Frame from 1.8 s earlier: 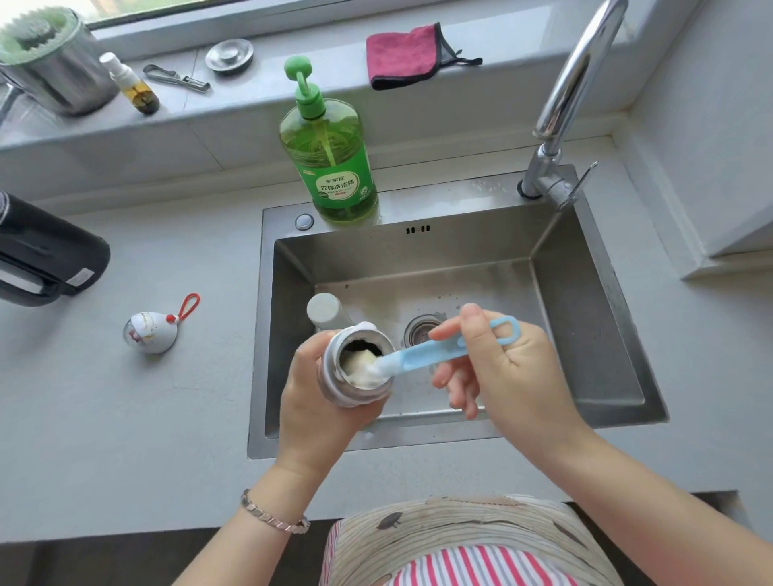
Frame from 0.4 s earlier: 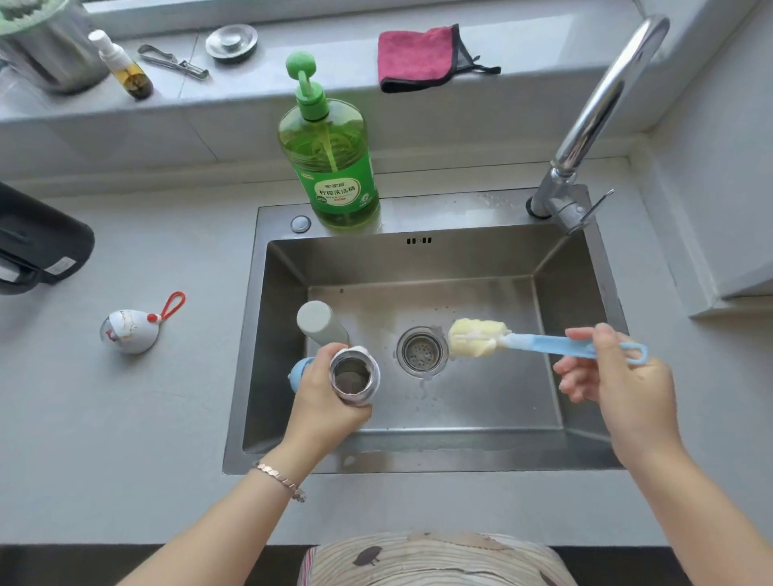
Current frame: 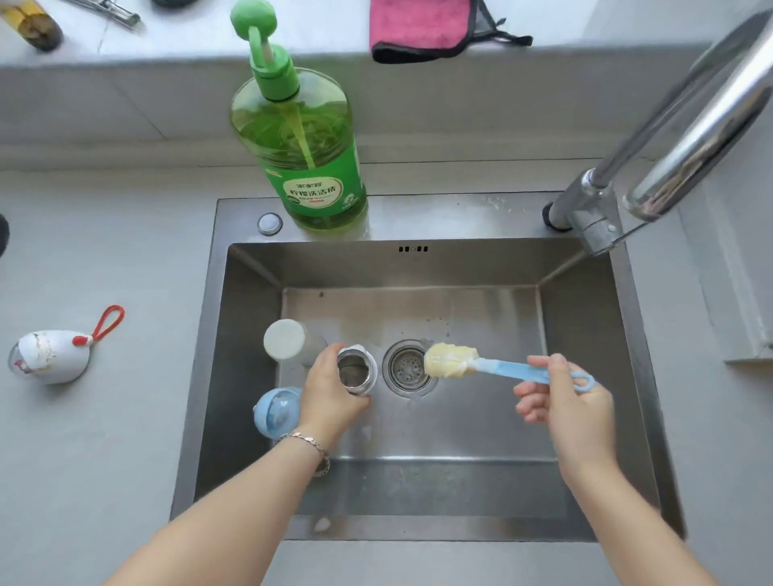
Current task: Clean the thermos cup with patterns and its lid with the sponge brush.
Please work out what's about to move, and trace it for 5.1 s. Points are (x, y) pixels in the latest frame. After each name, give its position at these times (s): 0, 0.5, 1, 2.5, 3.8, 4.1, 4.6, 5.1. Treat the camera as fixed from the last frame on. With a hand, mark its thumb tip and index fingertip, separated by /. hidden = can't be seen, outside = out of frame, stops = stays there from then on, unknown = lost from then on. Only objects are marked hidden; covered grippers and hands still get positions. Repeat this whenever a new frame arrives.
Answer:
patterned white thermos cup: (354, 371) (349, 367) (341, 386) stops
sponge brush with blue handle: (498, 367) (456, 332) (353, 354) (450, 525) (474, 576) (478, 563) outside outside
white lid with red loop: (52, 356) (52, 356) (52, 356) (354, 420) (344, 500) (343, 503) (330, 467) (334, 501)
left hand: (366, 395)/(351, 352) (353, 385)/(343, 353) (200, 406)/(196, 383) (409, 475)/(350, 376) (387, 541)/(352, 443) (391, 567)/(354, 445) (366, 487)/(340, 422) (389, 539)/(353, 440)
right hand: (554, 353)/(526, 361) (501, 318)/(478, 325) (407, 349)/(382, 346) (471, 543)/(440, 563) outside outside outside/(464, 579) outside

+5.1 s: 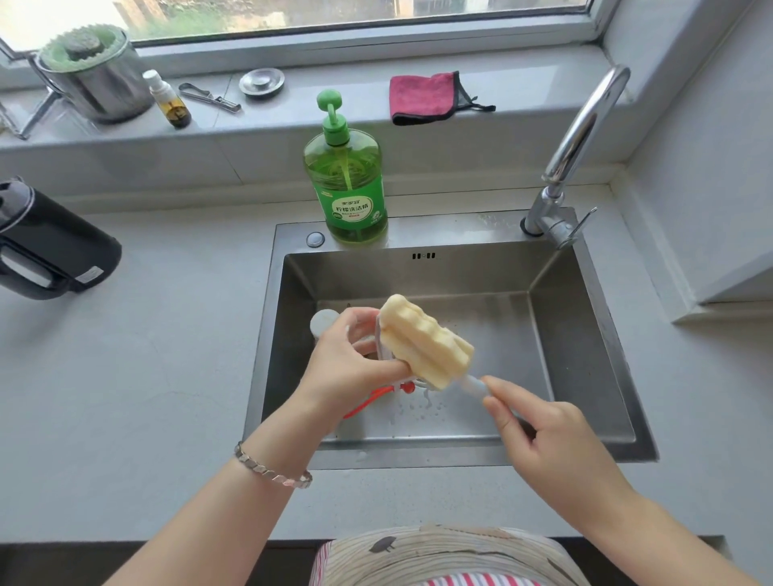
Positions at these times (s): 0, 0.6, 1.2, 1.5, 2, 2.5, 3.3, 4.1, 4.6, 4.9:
sponge brush with blue handle: (473, 385) (490, 368) (521, 365) (499, 352) (479, 385) (469, 394) (482, 378) (497, 395) (483, 387) (474, 403)
white lid with red loop: (386, 348) (405, 350) (398, 334) (402, 318) (384, 339) (383, 357) (396, 357) (404, 334) (391, 350) (387, 353)
left hand: (420, 369)/(396, 316) (421, 387)/(395, 316) (418, 368)/(388, 306) (414, 352)/(389, 295) (423, 382)/(386, 309) (412, 383)/(397, 314) (406, 386)/(397, 319) (429, 366)/(386, 307) (431, 382)/(393, 301) (435, 392)/(399, 301)
right hand: (481, 397)/(469, 388) (499, 385)/(480, 381) (530, 372)/(510, 370) (510, 368)/(489, 375) (493, 391)/(479, 383) (485, 405)/(472, 393) (494, 392)/(475, 399) (507, 401)/(491, 415) (497, 401)/(483, 406) (486, 417)/(480, 400)

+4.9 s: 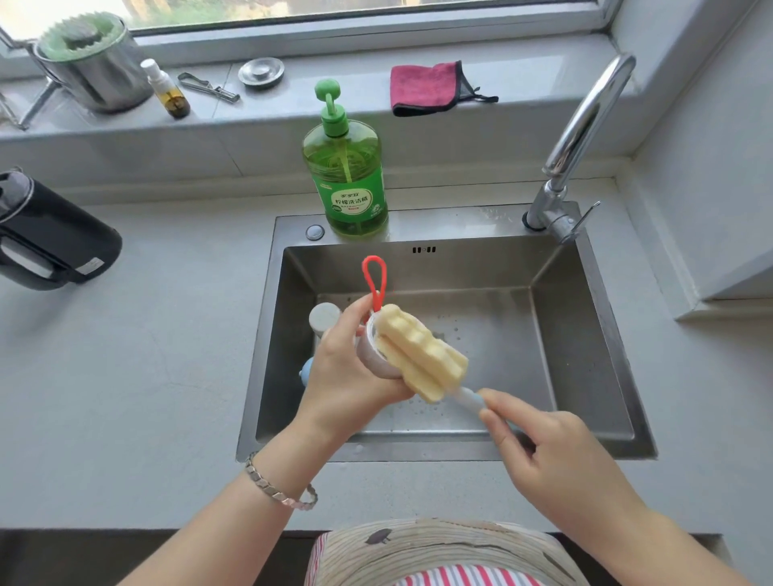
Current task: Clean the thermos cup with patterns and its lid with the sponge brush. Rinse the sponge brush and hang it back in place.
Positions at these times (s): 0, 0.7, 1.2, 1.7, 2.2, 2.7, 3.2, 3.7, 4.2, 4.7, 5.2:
sponge brush with blue handle: (467, 399) (465, 388) (461, 378) (469, 404) (470, 406) (519, 377) (594, 261) (590, 247) (595, 258) (520, 285) (514, 287)
white lid with red loop: (382, 347) (388, 350) (387, 351) (368, 334) (370, 334) (383, 324) (463, 272) (492, 255) (448, 278) (398, 307) (392, 321)
left hand: (429, 386)/(394, 295) (423, 389)/(399, 302) (417, 388)/(395, 305) (405, 367)/(367, 291) (410, 371)/(363, 287) (410, 360)/(388, 285) (489, 303)/(464, 239) (518, 286)/(493, 222) (478, 308)/(441, 246) (429, 332)/(392, 277) (422, 342)/(383, 296)
right hand: (480, 413)/(474, 395) (477, 403)/(465, 405) (474, 391)/(461, 386) (480, 414)/(470, 413) (483, 419)/(468, 424) (526, 386)/(503, 371) (600, 246)/(601, 207) (593, 232)/(587, 210) (597, 242)/(594, 211) (519, 286)/(522, 293) (502, 277)/(492, 279)

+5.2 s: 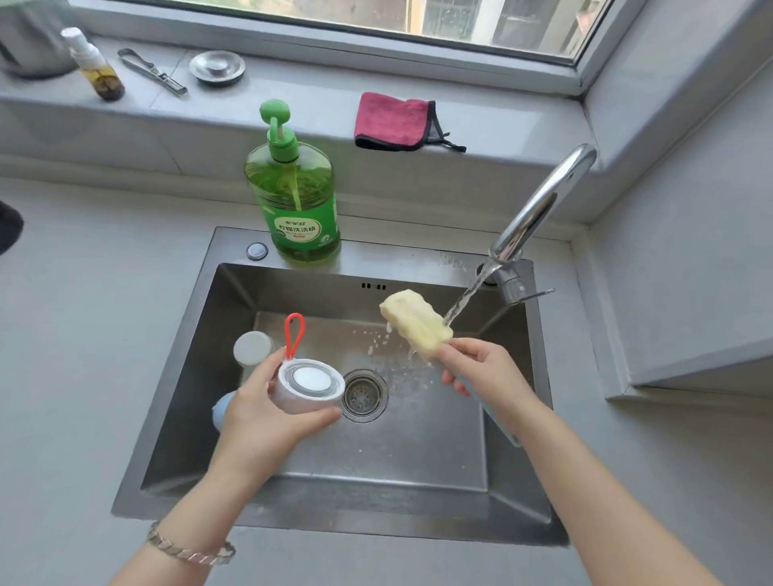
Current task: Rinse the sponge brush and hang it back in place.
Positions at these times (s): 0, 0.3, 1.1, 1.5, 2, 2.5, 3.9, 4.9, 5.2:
sponge brush with blue handle: (449, 360) (451, 380) (459, 392) (461, 383) (464, 371) (464, 362) (461, 346) (490, 381) (497, 389)
white lid with red loop: (309, 385) (314, 397) (319, 415) (323, 412) (330, 410) (331, 414) (327, 418) stops
left hand: (338, 415)/(305, 353) (343, 427)/(310, 361) (350, 441)/(323, 380) (351, 439)/(327, 380) (357, 437)/(335, 380) (358, 440)/(333, 378) (354, 442)/(322, 379) (351, 443)/(323, 383) (353, 444)/(328, 385)
right hand: (439, 348)/(429, 347) (433, 371)/(431, 370) (432, 355)/(432, 351) (427, 330)/(420, 311) (413, 314)/(415, 314) (439, 294)/(451, 338) (434, 288)/(451, 342) (420, 299)/(444, 334) (445, 351)/(440, 344)

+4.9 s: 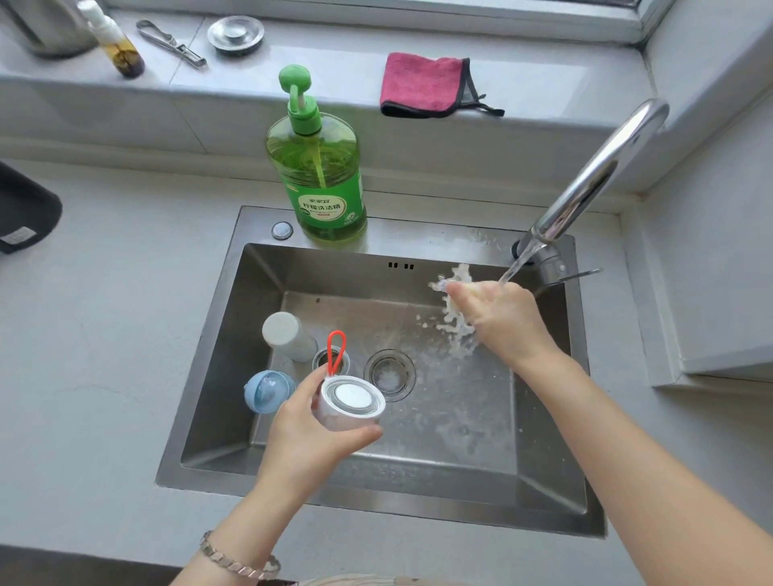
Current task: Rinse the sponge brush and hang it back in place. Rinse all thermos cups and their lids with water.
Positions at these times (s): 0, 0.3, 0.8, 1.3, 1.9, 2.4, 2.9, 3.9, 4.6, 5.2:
sponge brush with blue handle: (526, 369) (533, 377) (602, 411) (653, 308) hidden hidden hidden hidden hidden hidden
white lid with red loop: (350, 404) (352, 402) (383, 377) (451, 304) hidden hidden hidden (480, 312) (460, 311) (474, 313)
left hand: (379, 430)/(350, 369) (381, 431)/(355, 371) (410, 413)/(385, 341) (484, 368)/(465, 235) unknown
right hand: (451, 282)/(478, 320) (477, 336)/(472, 328) (581, 368)/(550, 353) (594, 350)/(606, 359) unknown

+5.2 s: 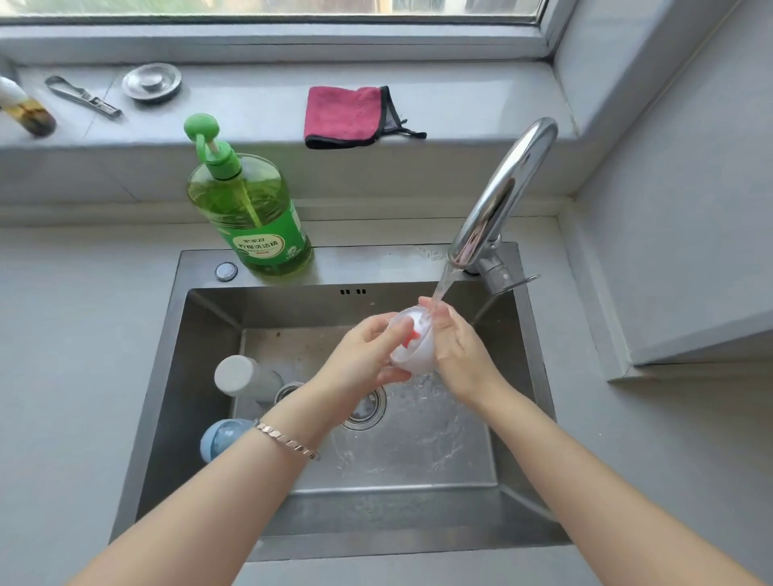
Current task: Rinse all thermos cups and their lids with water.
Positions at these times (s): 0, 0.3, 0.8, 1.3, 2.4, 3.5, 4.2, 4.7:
white lid with red loop: (413, 340) (435, 340) (369, 338) (381, 334) (417, 338) (277, 481) (113, 322) (100, 348)
left hand: (412, 317)/(416, 320) (406, 293)/(437, 306) (374, 306)/(375, 311) (374, 297)/(378, 309) (333, 390)/(343, 384) (299, 500)/(275, 454) (122, 339)/(117, 306) (163, 408)/(173, 369)
right hand: (433, 297)/(404, 303) (423, 351)/(433, 311) (406, 319)/(387, 329) (429, 299)/(437, 340) (385, 357)/(414, 308) (266, 445)/(296, 423) (249, 409)/(241, 400) (266, 422)/(253, 417)

